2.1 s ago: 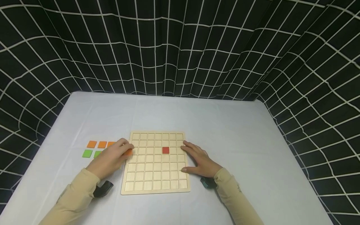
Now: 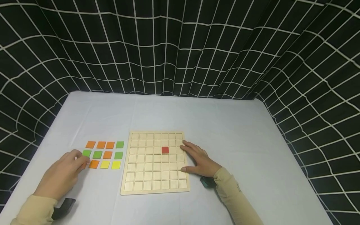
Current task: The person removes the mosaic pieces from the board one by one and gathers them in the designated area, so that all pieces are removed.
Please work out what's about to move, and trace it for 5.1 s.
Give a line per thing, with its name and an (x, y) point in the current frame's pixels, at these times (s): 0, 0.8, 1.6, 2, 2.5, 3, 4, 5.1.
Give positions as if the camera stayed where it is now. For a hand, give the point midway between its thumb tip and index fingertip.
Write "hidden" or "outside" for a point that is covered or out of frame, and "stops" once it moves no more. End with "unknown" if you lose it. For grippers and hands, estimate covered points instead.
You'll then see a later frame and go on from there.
red square tile: (165, 150) (165, 150) (167, 151) (167, 150) (167, 150) (166, 150) (153, 156) (113, 180)
left hand: (90, 166) (156, 156) (174, 153) (173, 153) (172, 153) (173, 151) (158, 157) (121, 183)

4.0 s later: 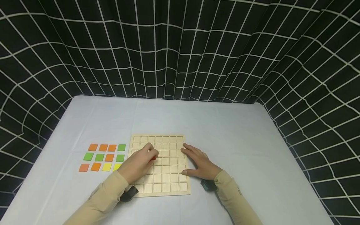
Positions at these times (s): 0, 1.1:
red square tile: (154, 158) (114, 182)
left hand: (159, 159) (123, 184)

